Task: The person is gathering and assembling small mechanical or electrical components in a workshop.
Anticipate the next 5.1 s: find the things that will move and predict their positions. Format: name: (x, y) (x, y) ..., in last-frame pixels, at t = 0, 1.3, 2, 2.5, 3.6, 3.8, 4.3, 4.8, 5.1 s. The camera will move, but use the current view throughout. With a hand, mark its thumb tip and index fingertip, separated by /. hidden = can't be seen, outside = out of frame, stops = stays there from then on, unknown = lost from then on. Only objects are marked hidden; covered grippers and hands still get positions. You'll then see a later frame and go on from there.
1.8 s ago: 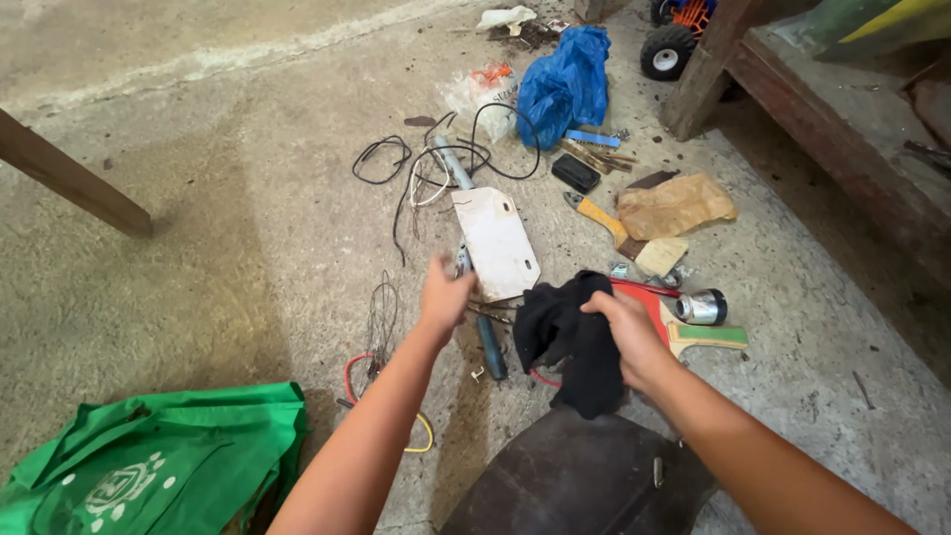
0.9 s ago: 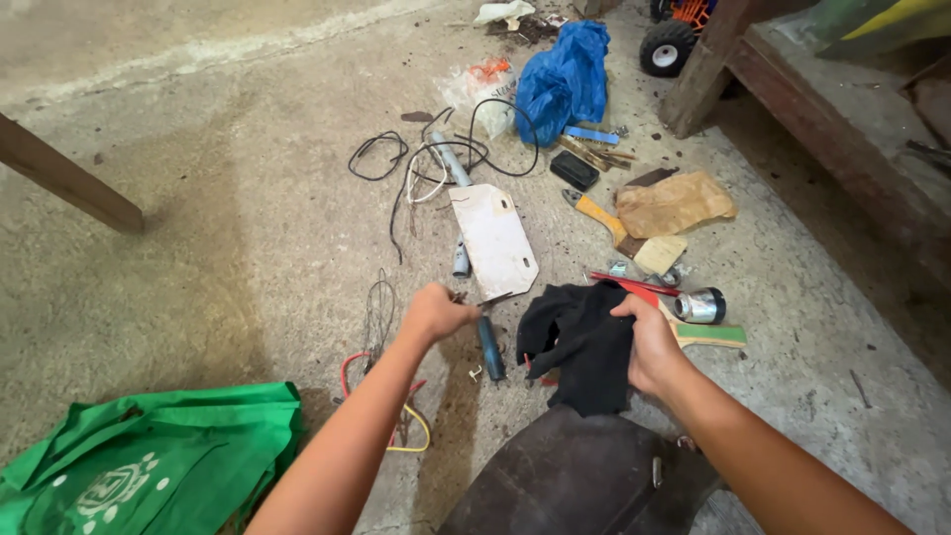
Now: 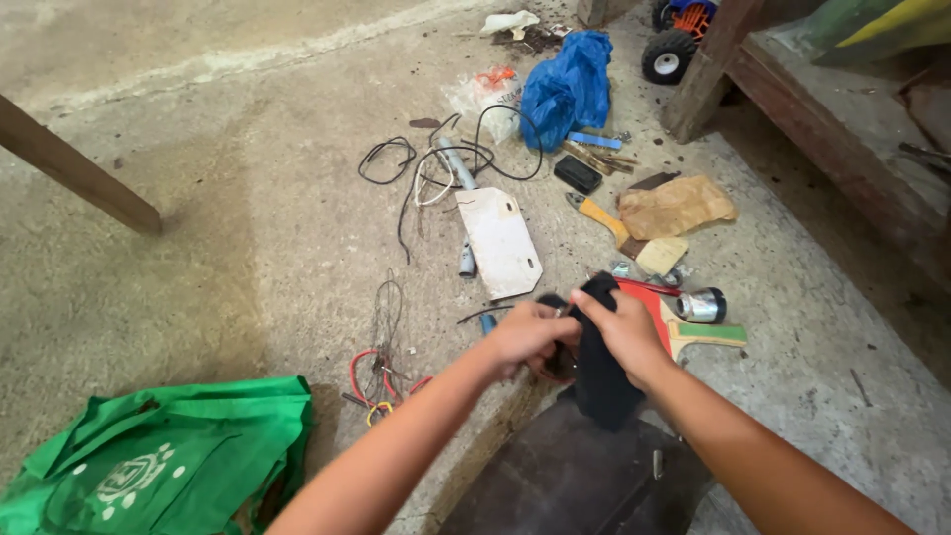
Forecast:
black cloth: (600, 357) (583, 333) (626, 340) (665, 348) (662, 367) (665, 370) (671, 377) stops
bunch of metal drill bits: hidden (538, 267) (510, 300) (519, 344) (590, 365) (572, 346) (531, 301) (569, 275) (706, 171)
left hand: (575, 328)/(568, 342) (565, 273)/(562, 280) (506, 260)/(511, 268) (529, 359)/(515, 344) (590, 377)/(586, 365) (588, 367)/(586, 358) (546, 313)/(536, 309) (572, 245)/(588, 247) (700, 125)/(729, 125)
right hand: (577, 295)/(577, 309) (580, 269)/(572, 273) (617, 251)/(609, 263) (659, 269)/(658, 281) (652, 297)/(650, 307) (660, 300)/(650, 317) (652, 319)/(649, 332) (637, 269)/(632, 274) (747, 177)/(717, 177)

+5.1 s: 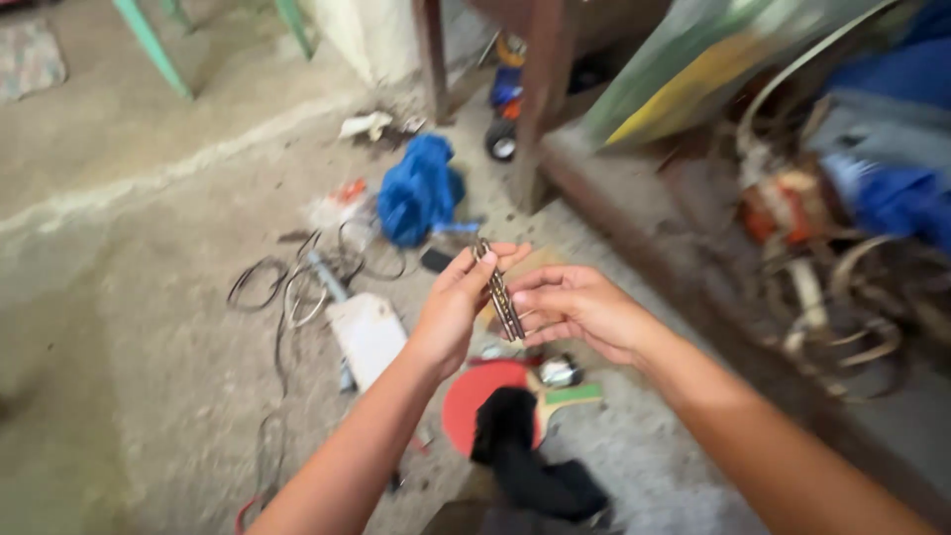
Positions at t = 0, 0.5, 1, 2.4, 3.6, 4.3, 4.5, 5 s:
bunch of metal drill bits: (499, 291) (855, 1) hidden hidden hidden hidden hidden hidden
left hand: (486, 258)/(511, 252) outside outside outside unknown
right hand: (524, 296)/(512, 293) (920, 29)/(868, 70) unknown

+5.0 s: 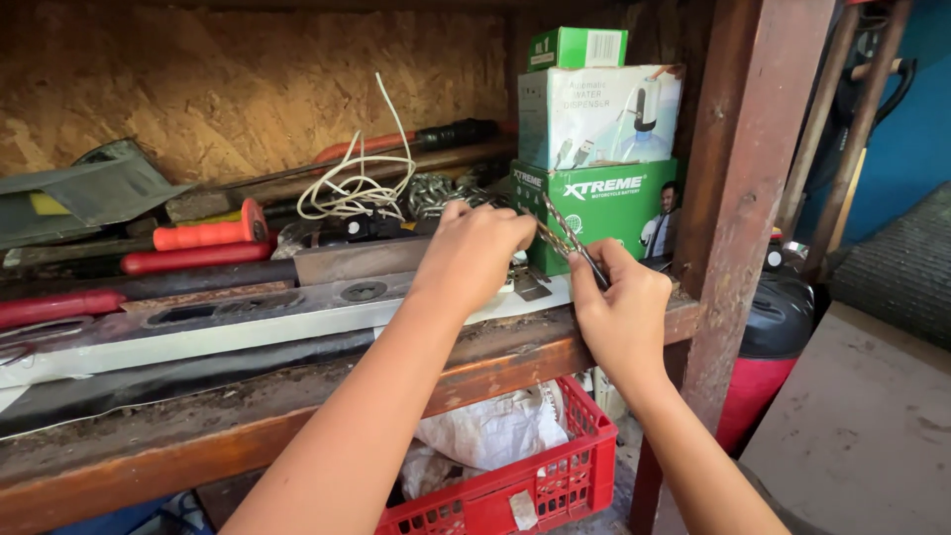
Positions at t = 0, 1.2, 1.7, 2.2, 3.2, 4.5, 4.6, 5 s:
bunch of metal drill bits: (566, 238) (539, 270) (532, 275) hidden hidden hidden hidden hidden
left hand: (500, 246)/(515, 252) (500, 258)/(508, 263) (473, 232)/(494, 229) (413, 305)/(424, 296) unknown
right hand: (578, 255)/(584, 265) (564, 283)/(559, 266) (561, 261)/(559, 261) (560, 266)/(558, 263) unknown

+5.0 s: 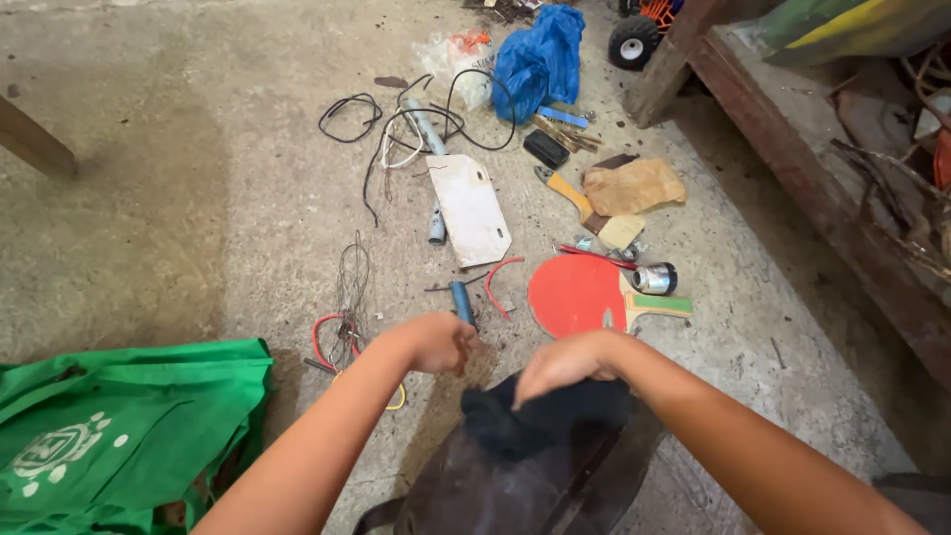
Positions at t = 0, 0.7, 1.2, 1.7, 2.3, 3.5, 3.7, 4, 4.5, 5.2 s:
black cloth: (538, 413) (542, 384) (542, 384) (542, 384) (542, 384) (542, 384) (542, 384) (542, 384) (542, 384) (544, 310)
red pencil: (594, 256) (594, 256) (594, 256) (594, 256) (593, 246) (583, 276) (568, 289) (533, 304) (549, 297) hidden
small silver hinge: hidden hidden hidden hidden hidden (609, 259) (593, 257) (553, 271) (506, 351) (458, 401)
curved metal bracket: hidden hidden hidden hidden hidden (597, 258) (583, 253) (544, 267) (495, 331) (489, 335)
left hand: (458, 373)/(479, 353) (463, 337)/(470, 329) (531, 284)/(533, 282) (522, 275)/(525, 273) (522, 275)/(526, 275) (508, 290)/(510, 288) (517, 287)/(517, 284) (534, 265)/(530, 262) (493, 331)/(501, 331) (476, 336)/(479, 333)
right hand: (515, 400)/(522, 411) (540, 311)/(535, 326) (634, 254)/(623, 243) (620, 266)/(614, 269) (624, 263)/(620, 258) (597, 261)/(603, 247) (584, 255)/(581, 246) (544, 284)/(548, 261) (540, 338)/(542, 299) (560, 310)/(545, 305)

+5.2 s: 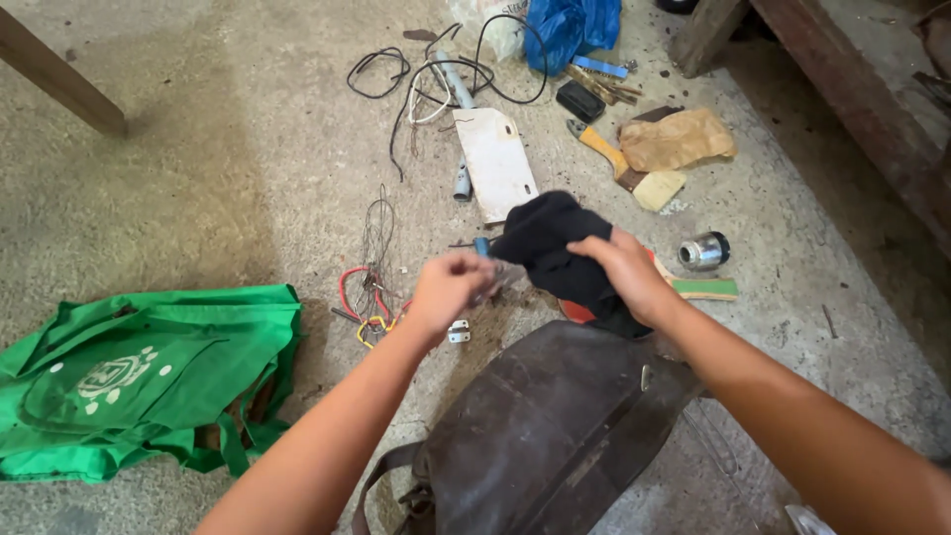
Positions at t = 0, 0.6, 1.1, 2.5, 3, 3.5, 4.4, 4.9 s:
black cloth: (565, 256) (549, 267) (568, 242) (523, 223) (533, 235) (532, 253) (536, 254) (528, 233)
curved metal bracket: (502, 275) (488, 207) (540, 194) (486, 194) (493, 193) (498, 197) (506, 238) (511, 194)
left hand: (489, 275)/(493, 273) (526, 237)/(496, 192) (542, 220)/(541, 224) (516, 199)/(477, 195) (522, 191)/(510, 203) (515, 202)/(492, 201) (501, 202)/(500, 206) (511, 170)/(490, 159)
right hand: (574, 246)/(559, 243) (537, 219)/(524, 206) (576, 183)/(561, 186) (548, 194)/(546, 171) (548, 199)/(549, 167) (551, 213)/(551, 177) (534, 232)/(536, 219) (538, 202)/(528, 184)

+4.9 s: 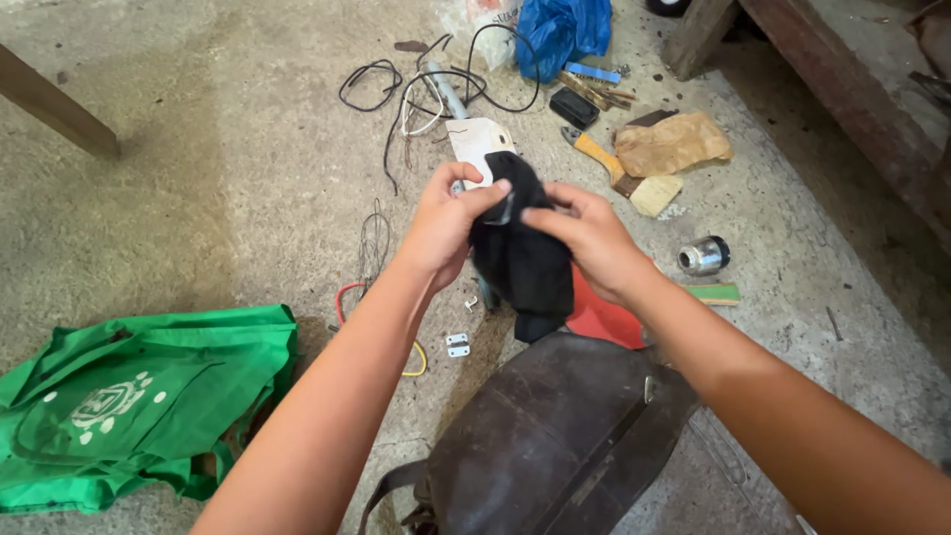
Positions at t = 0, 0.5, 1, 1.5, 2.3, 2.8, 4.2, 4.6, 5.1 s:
black cloth: (523, 247) (543, 271) (540, 247) (589, 259) (584, 312) (590, 318) (568, 290) (531, 285) (522, 283)
curved metal bracket: (502, 211) (530, 219) (496, 216) (448, 263) (442, 331) (438, 376) stops
left hand: (501, 186)/(480, 176) (528, 206)/(512, 209) (515, 226)/(504, 216) (446, 254)/(443, 258) (427, 355)/(427, 351) (528, 306)/(537, 288) (509, 259)/(520, 258) (510, 258)/(503, 244) (508, 239)/(492, 238)
right hand: (530, 218)/(520, 200) (556, 196)/(558, 216) (552, 203)/(555, 193) (622, 199)/(620, 197) (592, 267)/(586, 276) (606, 292)/(608, 296) (580, 236)/(581, 237) (532, 255)/(525, 239) (536, 234)/(519, 233)

